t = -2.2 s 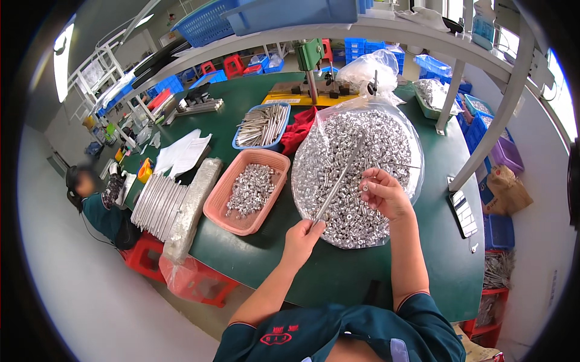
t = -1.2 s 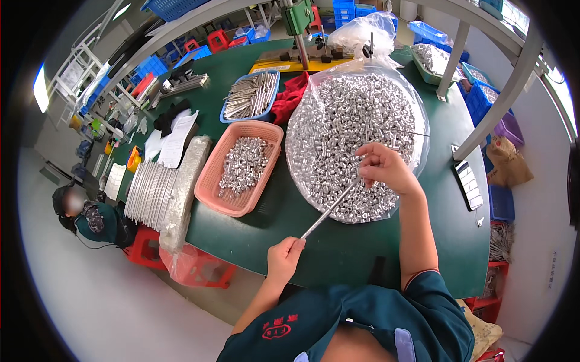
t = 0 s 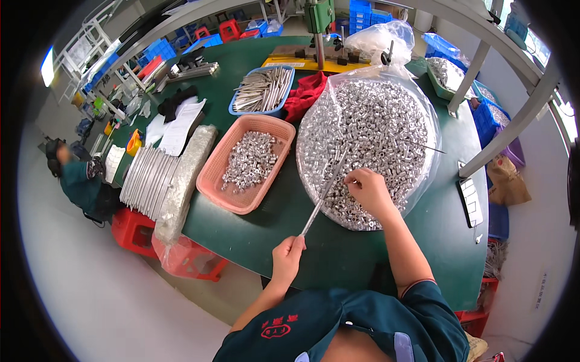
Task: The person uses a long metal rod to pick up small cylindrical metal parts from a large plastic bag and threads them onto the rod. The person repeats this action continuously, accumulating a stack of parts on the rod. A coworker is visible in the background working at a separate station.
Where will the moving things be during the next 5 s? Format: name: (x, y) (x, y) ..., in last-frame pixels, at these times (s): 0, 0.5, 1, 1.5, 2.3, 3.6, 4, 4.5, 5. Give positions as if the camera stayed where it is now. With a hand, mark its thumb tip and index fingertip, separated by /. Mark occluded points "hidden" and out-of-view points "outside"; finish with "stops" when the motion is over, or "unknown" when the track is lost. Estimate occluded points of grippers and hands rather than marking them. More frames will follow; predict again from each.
long metal rod: (324, 194) (339, 202) (338, 205) (336, 202) (340, 204) (330, 199) (337, 201) (341, 202) (335, 201)
handful of small cylindrical metal parts: hidden (377, 167) (375, 174) (375, 171) (375, 167) hidden (371, 164) (374, 171) (364, 172)
right hand: (353, 183)/(350, 179) (380, 158)/(373, 158) (372, 160)/(370, 163) (366, 160)/(364, 167) (375, 159)/(375, 154) (350, 179)/(347, 179) (373, 162)/(367, 153) (375, 160)/(369, 157) (367, 159)/(356, 166)

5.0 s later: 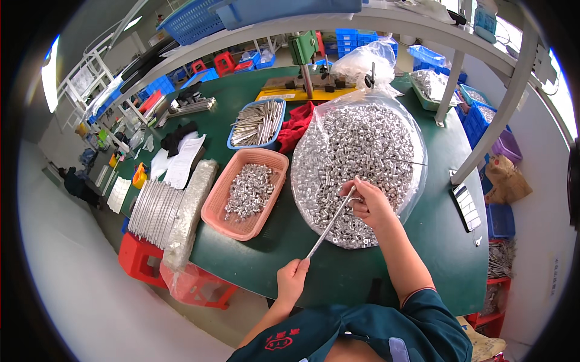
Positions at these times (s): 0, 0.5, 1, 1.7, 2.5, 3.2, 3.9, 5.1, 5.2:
handful of small cylindrical metal parts: (354, 194) (364, 190) (362, 185) (366, 188) (363, 188) hidden hidden hidden hidden
right hand: (356, 181)/(347, 188) (369, 178)/(362, 173) (367, 178)/(360, 173) (368, 175)/(362, 182) (366, 175)/(363, 182) (361, 180)/(361, 184) (373, 176)/(367, 168) (362, 181)/(357, 179) (359, 182)/(353, 181)

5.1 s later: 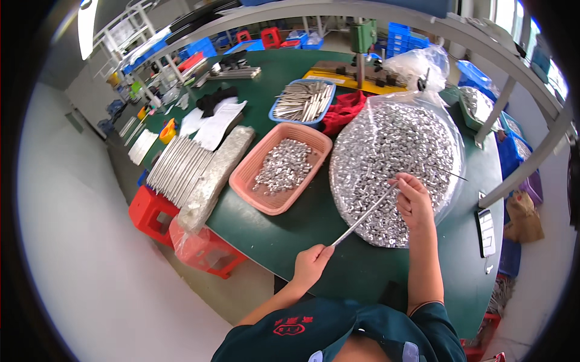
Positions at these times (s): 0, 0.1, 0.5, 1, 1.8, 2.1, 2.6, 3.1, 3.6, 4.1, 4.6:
long metal rod: (364, 216) (362, 215) (367, 220) (363, 219) (368, 224) (365, 219) (365, 216) (365, 221) (357, 212) (353, 210) (362, 213)
right hand: (402, 181)/(399, 178) (400, 182)/(394, 180) (408, 178)/(403, 186) (386, 192)/(386, 194) (412, 179)/(404, 170) (408, 181)/(404, 168) (403, 184)/(399, 170) (402, 191)/(397, 175) (386, 222)/(380, 208) (371, 214)/(367, 204) (405, 182)/(400, 178)

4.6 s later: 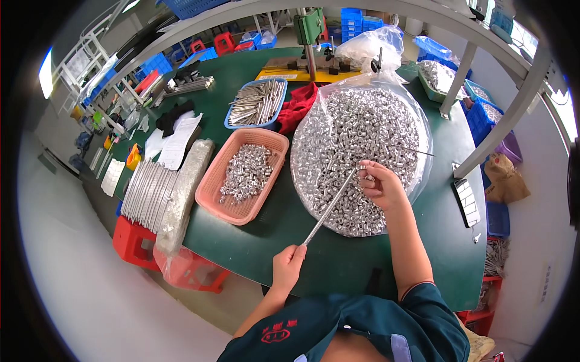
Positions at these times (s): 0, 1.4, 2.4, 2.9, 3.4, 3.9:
handful of small cylindrical metal parts: (368, 176) hidden hidden (352, 186) (372, 173) hidden
right hand: (369, 168)/(363, 164) (348, 177)/(352, 179) (364, 172)/(363, 176) (355, 184)/(348, 180) (377, 159)/(371, 167) (367, 167)/(364, 177)

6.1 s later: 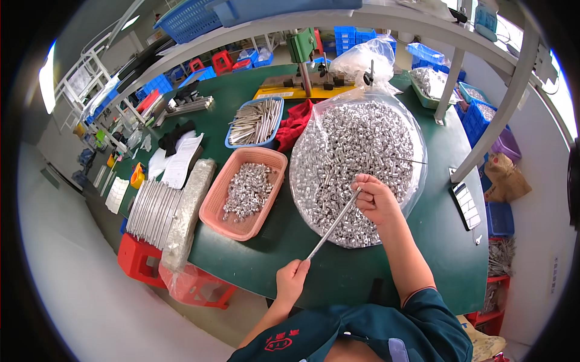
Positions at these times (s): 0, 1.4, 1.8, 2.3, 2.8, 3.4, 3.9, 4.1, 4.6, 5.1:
handful of small cylindrical metal parts: hidden (368, 193) (368, 191) (367, 189) (367, 187) (357, 186) (362, 189) (362, 186) hidden hidden
right hand: (360, 183)/(359, 178) (365, 186)/(357, 178) (361, 184)/(356, 180) (353, 180)/(349, 187) (367, 174)/(362, 174) (361, 181)/(355, 174) (364, 176)/(360, 177) (365, 175)/(360, 179) (360, 179)/(359, 187) (355, 182)/(357, 187)

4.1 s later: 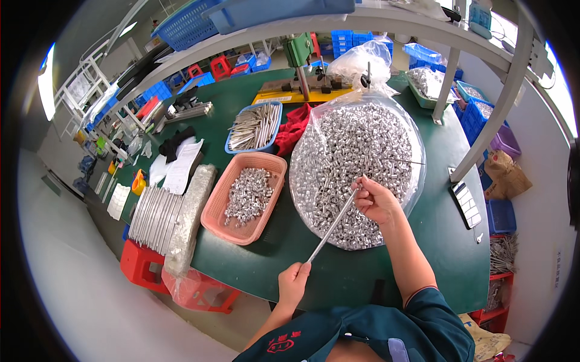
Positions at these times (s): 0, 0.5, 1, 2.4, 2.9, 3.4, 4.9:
long metal rod: (333, 225) (336, 227) (336, 231) (340, 229) (334, 228) (331, 228) (263, 252)
left hand: (308, 264)/(305, 275) (309, 264)/(306, 275) (309, 265)/(306, 275) (311, 265)/(306, 274) (309, 265)/(306, 274) (309, 264)/(306, 273) (260, 299)/(274, 304)
right hand: (364, 177)/(359, 181) (359, 181)/(358, 190) (355, 185)/(357, 189) (364, 183)/(359, 171) (358, 180)/(355, 183) (353, 183)/(354, 192) (283, 189)/(276, 182)

